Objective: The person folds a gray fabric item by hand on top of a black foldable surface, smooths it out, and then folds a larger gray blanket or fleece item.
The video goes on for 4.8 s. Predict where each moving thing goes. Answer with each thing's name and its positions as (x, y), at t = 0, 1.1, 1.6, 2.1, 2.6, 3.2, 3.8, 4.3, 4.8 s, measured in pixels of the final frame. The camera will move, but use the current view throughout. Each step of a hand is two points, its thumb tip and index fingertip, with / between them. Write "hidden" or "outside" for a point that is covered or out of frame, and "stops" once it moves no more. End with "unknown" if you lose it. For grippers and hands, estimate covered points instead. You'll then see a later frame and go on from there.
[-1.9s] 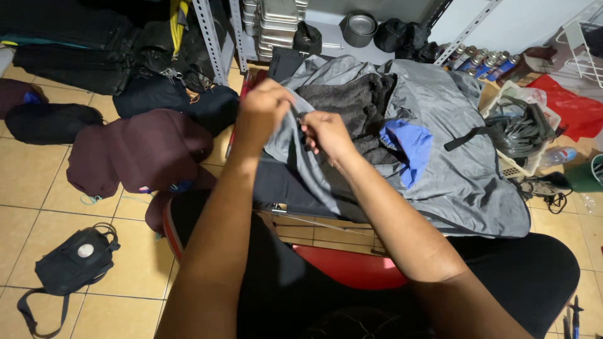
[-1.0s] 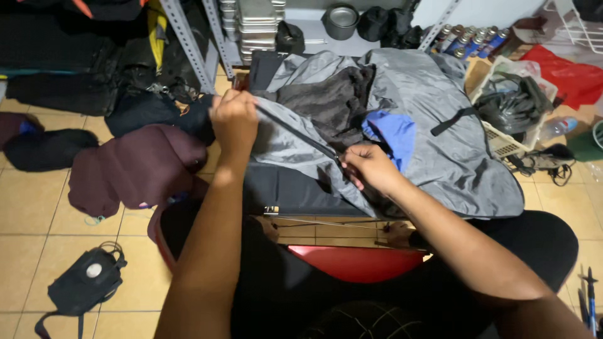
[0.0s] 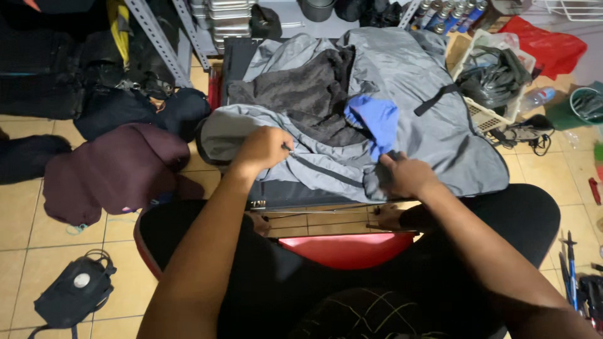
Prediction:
gray fleece-lined sleeping bag with black zipper and blue patch: (363, 118) (355, 113) (351, 113) (356, 109) (358, 105) (364, 109) (364, 110) (365, 110) (356, 111)
left hand: (285, 149)/(291, 150) (300, 144)/(302, 137) (300, 138)/(303, 134) (284, 124)/(283, 121) (272, 118)/(273, 118) (372, 166)/(377, 160) (356, 140)/(359, 141) (317, 131)/(321, 127) (328, 154)/(327, 151)
right hand: (388, 191)/(381, 158) (323, 148)/(322, 144) (311, 143)/(314, 152) (330, 147)/(335, 156) (391, 157)/(394, 165) (377, 164)/(381, 168) (401, 167)/(405, 172) (434, 171)/(436, 173) (420, 171)/(427, 128)

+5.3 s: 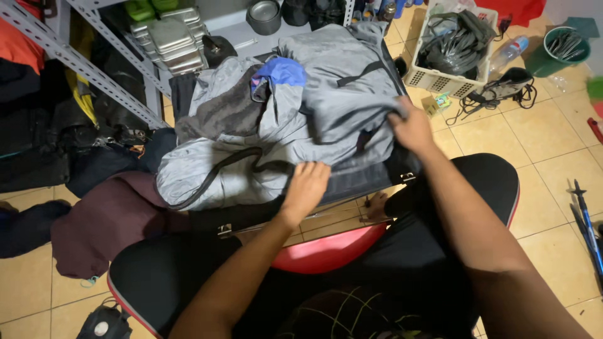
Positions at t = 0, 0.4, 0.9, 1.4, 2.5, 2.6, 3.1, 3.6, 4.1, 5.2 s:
gray fleece-lined sleeping bag with black zipper and blue patch: (294, 118) (290, 118) (290, 118) (284, 120) (278, 121) (278, 121) (281, 119) stops
left hand: (325, 176)/(326, 173) (280, 137)/(280, 135) (271, 152)/(285, 138) (294, 167)/(306, 157) (320, 158)/(320, 151) (319, 158)/(320, 152) (318, 162)/(318, 159) (320, 165)/(320, 161) (318, 164)/(317, 161) (354, 184)/(348, 190)
right hand: (388, 115)/(390, 98) (395, 113)/(399, 111) (418, 103)/(419, 93) (356, 64)/(336, 21) (334, 153)/(331, 140) (332, 158)/(327, 146) (325, 164)/(334, 165) (332, 160)/(342, 163) (337, 158)/(349, 165) (356, 159)/(359, 154)

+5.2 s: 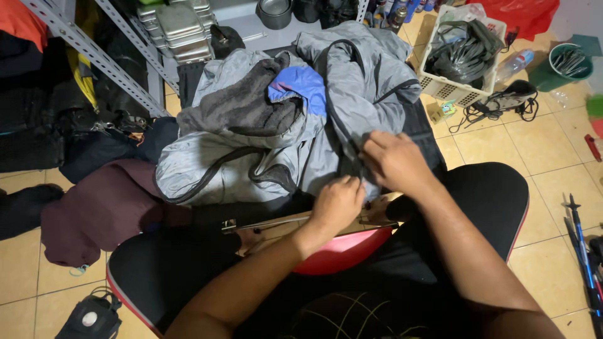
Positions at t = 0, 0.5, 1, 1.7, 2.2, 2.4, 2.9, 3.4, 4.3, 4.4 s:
gray fleece-lined sleeping bag with black zipper and blue patch: (296, 118) (293, 119) (294, 117) (300, 120) (296, 121) (296, 121) (297, 120) (301, 116) (311, 119) (308, 121)
left hand: (364, 185)/(357, 191) (349, 180)/(342, 184) (342, 149)/(342, 128) (362, 135)/(363, 128) (351, 130)/(352, 126) (352, 147)/(355, 132) (342, 138)/(342, 131) (324, 82)/(326, 80) (312, 122)/(321, 112) (293, 128)/(302, 117)
right hand: (367, 161)/(372, 156) (367, 103)/(372, 102) (349, 140)/(347, 136) (356, 148)/(363, 147) (354, 151)/(358, 153) (352, 151)/(359, 152) (343, 164)/(347, 167) (318, 200)/(326, 202) (397, 117)/(399, 103) (397, 120)/(401, 107)

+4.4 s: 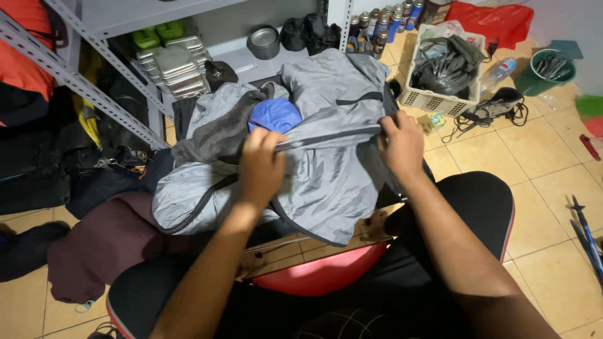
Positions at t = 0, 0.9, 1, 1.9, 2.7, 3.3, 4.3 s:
gray fleece-lined sleeping bag with black zipper and blue patch: (294, 146) (280, 153) stops
left hand: (278, 154)/(286, 142) (279, 184)/(279, 174) (273, 178)/(274, 168) (248, 160)/(251, 156) (299, 176)/(304, 167) (275, 172)/(276, 162) (301, 182)/(306, 172)
right hand: (381, 137)/(382, 125) (287, 192)/(290, 183) (288, 186)/(290, 181) (294, 169)/(299, 171) (315, 182)/(317, 184) (312, 179)/(309, 175) (307, 186)/(308, 187)

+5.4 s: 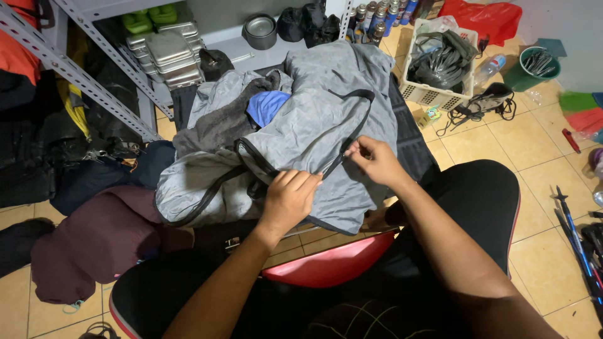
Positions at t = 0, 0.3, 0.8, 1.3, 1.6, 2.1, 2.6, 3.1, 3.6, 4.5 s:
left hand: (318, 181)/(322, 178) (317, 181)/(320, 179) (333, 185)/(328, 163) (323, 184)/(324, 174) (323, 187)/(324, 178) (290, 172)/(293, 163) (312, 183)/(310, 155) (313, 173)/(303, 172) (308, 173)/(296, 171) (309, 175)/(306, 147)
right hand: (350, 155)/(350, 153) (350, 149)/(350, 150) (332, 172)/(336, 176) (332, 174)/(345, 177) (341, 170)/(348, 172) (370, 134)/(370, 134) (314, 172)/(316, 173) (342, 153)/(342, 155) (354, 141)/(355, 144) (333, 153)/(334, 156)

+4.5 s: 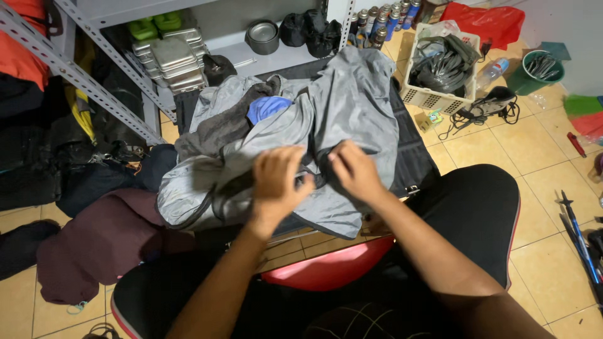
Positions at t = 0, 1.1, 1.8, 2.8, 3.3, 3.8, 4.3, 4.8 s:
gray fleece-lined sleeping bag with black zipper and blue patch: (292, 143) (294, 144) (292, 146) (297, 146) (300, 145) (299, 144) (305, 146) (313, 142)
left hand: (308, 177)/(304, 150) (305, 170)/(308, 154) (367, 160)/(362, 154) (343, 136)/(333, 139) (333, 141)/(324, 146) (351, 156)/(349, 159) (356, 140)/(356, 132) (320, 178)/(317, 150)
right hand: (331, 156)/(332, 158) (326, 159)/(333, 166) (373, 153)/(372, 162) (394, 144)/(393, 150) (399, 143)/(398, 149) (410, 123)/(408, 126) (431, 122)/(427, 112) (344, 195)/(349, 131)

